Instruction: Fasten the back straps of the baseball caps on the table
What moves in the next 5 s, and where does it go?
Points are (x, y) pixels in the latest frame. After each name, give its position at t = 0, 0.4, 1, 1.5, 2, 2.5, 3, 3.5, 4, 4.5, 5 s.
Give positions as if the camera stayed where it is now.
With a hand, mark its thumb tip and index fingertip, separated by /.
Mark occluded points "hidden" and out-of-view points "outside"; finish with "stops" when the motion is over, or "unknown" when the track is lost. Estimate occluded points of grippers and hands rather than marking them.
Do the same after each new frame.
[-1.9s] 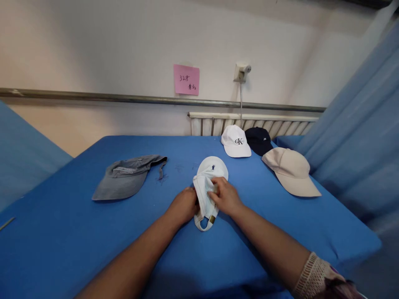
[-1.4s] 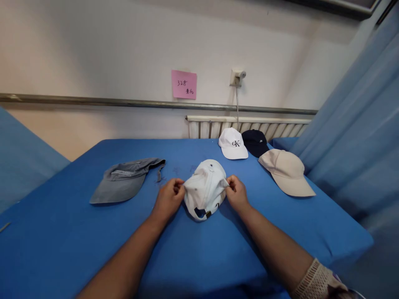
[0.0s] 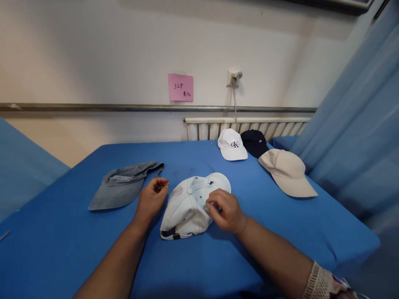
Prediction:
pale blue Polo baseball cap: (193, 204) (200, 204) (199, 205) (200, 204) (200, 204) (200, 204) (202, 205) (203, 209) (202, 208) (205, 216) (203, 219)
left hand: (171, 184)/(168, 182) (196, 197)/(194, 182) (191, 201)/(191, 193) (188, 198)/(184, 191) (191, 201)/(186, 194) (185, 196)/(181, 190) (187, 195)/(182, 188) (195, 192)/(194, 185) (194, 189)/(194, 183) (199, 194)/(201, 187) (189, 203)/(195, 201)
right hand: (210, 207)/(207, 206) (214, 209)/(210, 196) (216, 212)/(212, 208) (217, 204)/(215, 200) (215, 210)/(210, 207) (216, 196)/(212, 189) (218, 191)/(219, 194) (224, 185)/(220, 182) (221, 189)/(215, 186) (221, 186)/(218, 182) (220, 197)/(214, 194)

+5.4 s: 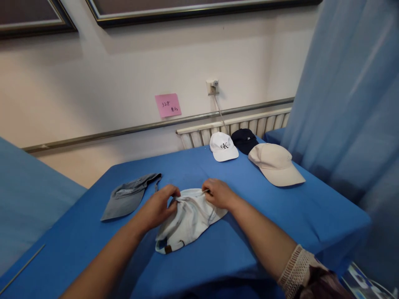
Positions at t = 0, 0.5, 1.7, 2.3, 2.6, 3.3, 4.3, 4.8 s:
pale blue Polo baseball cap: (190, 218) (191, 214) (198, 197) (199, 196) (190, 214) (195, 216) (191, 218) (184, 224)
left hand: (176, 202)/(181, 199) (175, 198)/(181, 198) (177, 181)/(177, 173) (176, 189)/(176, 190) (170, 190)/(168, 192) (172, 190)/(170, 192) (176, 190)/(172, 191) (182, 193)/(178, 190)
right hand: (207, 194)/(203, 193) (204, 200)/(203, 198) (210, 183)/(211, 185) (208, 186)/(210, 187) (199, 196)/(198, 193) (207, 176)/(205, 176) (197, 188)/(199, 192) (195, 203)/(191, 195)

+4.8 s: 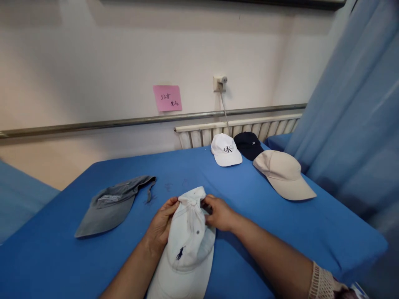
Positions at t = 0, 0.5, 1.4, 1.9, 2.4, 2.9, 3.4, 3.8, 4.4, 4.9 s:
pale blue Polo baseball cap: (186, 246) (193, 247) (193, 244) (195, 249) (192, 245) stops
left hand: (184, 205)/(179, 201) (188, 206)/(182, 203) (191, 221)/(187, 207) (201, 214)/(203, 209) (186, 208)/(182, 212) (185, 207)/(180, 211) (187, 207)/(183, 212) (185, 205)/(179, 211) (184, 201)/(180, 205) (185, 203)/(181, 207)
right hand: (199, 218)/(194, 208) (201, 212)/(199, 205) (215, 201)/(214, 200) (202, 210)/(203, 209) (212, 193)/(214, 193) (210, 215)/(209, 204) (208, 215)/(207, 214) (222, 205)/(220, 203) (215, 206)/(211, 204) (202, 215)/(203, 211)

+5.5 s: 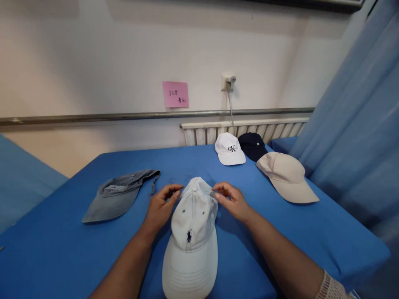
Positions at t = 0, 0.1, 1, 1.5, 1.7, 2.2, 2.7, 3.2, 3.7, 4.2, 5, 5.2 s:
pale blue Polo baseball cap: (191, 236) (191, 236) (191, 237) (191, 238) (190, 238) (191, 235) (191, 236) (192, 235) (198, 230) (206, 227) (203, 225) (201, 225)
left hand: (182, 193)/(182, 190) (188, 198)/(189, 191) (180, 191)/(179, 189) (186, 193)/(186, 193) (186, 194)/(185, 194) (178, 190)/(176, 189) (178, 206)/(174, 204) (173, 202)/(170, 202) (178, 205)/(177, 204) (193, 204)/(191, 203) (186, 200)/(186, 203) (184, 200)/(185, 203)
right hand: (214, 197)/(212, 194) (208, 203)/(205, 195) (211, 195)/(207, 196) (206, 213)/(203, 211) (208, 214)/(205, 212) (216, 191)/(218, 192) (217, 194)/(218, 196) (218, 193)/(220, 195) (222, 185)/(222, 188) stops

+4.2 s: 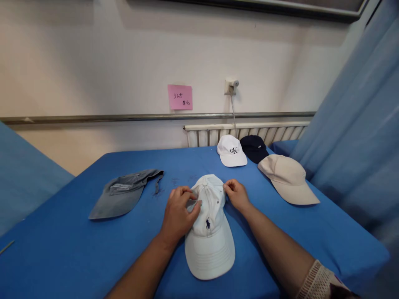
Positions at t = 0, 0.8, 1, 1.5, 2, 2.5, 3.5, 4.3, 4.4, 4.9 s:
pale blue Polo baseball cap: (209, 225) (206, 224) (204, 223) (204, 223) (203, 223) (206, 221) (219, 194) (262, 181) stops
left hand: (197, 202)/(195, 201) (190, 198)/(190, 201) (188, 198)/(189, 201) (188, 198)/(188, 201) (187, 197)/(187, 200) (187, 198)/(187, 200) (180, 193)/(179, 194) (189, 196)/(187, 199) (190, 196)/(188, 200) (192, 198)/(191, 201)
right hand: (224, 185)/(225, 188) (225, 185)/(224, 188) (224, 187)/(222, 187) (215, 195)/(216, 191) (217, 192)/(219, 193) (232, 189)/(234, 195) (243, 211)/(243, 210) (281, 199)/(281, 198) (284, 201)/(284, 201) (284, 198)/(282, 197)

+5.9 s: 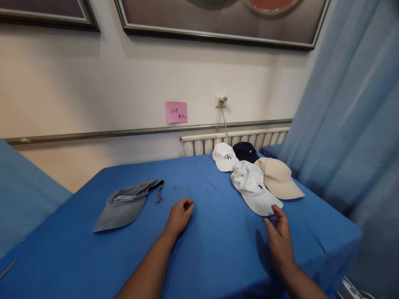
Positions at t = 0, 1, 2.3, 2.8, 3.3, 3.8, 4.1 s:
gray baseball cap: (126, 204) (147, 186) (193, 198) (190, 196) stops
left hand: (192, 204)/(192, 203) (157, 193)/(158, 193) (171, 192)/(172, 189) (170, 194)/(172, 187) (190, 211)/(194, 208) (191, 202)/(191, 204) (194, 212)/(193, 212)
right hand: (266, 217)/(273, 205) (206, 197)/(208, 195) (212, 191)/(213, 186) (216, 194)/(216, 190) (212, 204)/(207, 203) (213, 212)/(211, 208) (211, 209)/(213, 209)

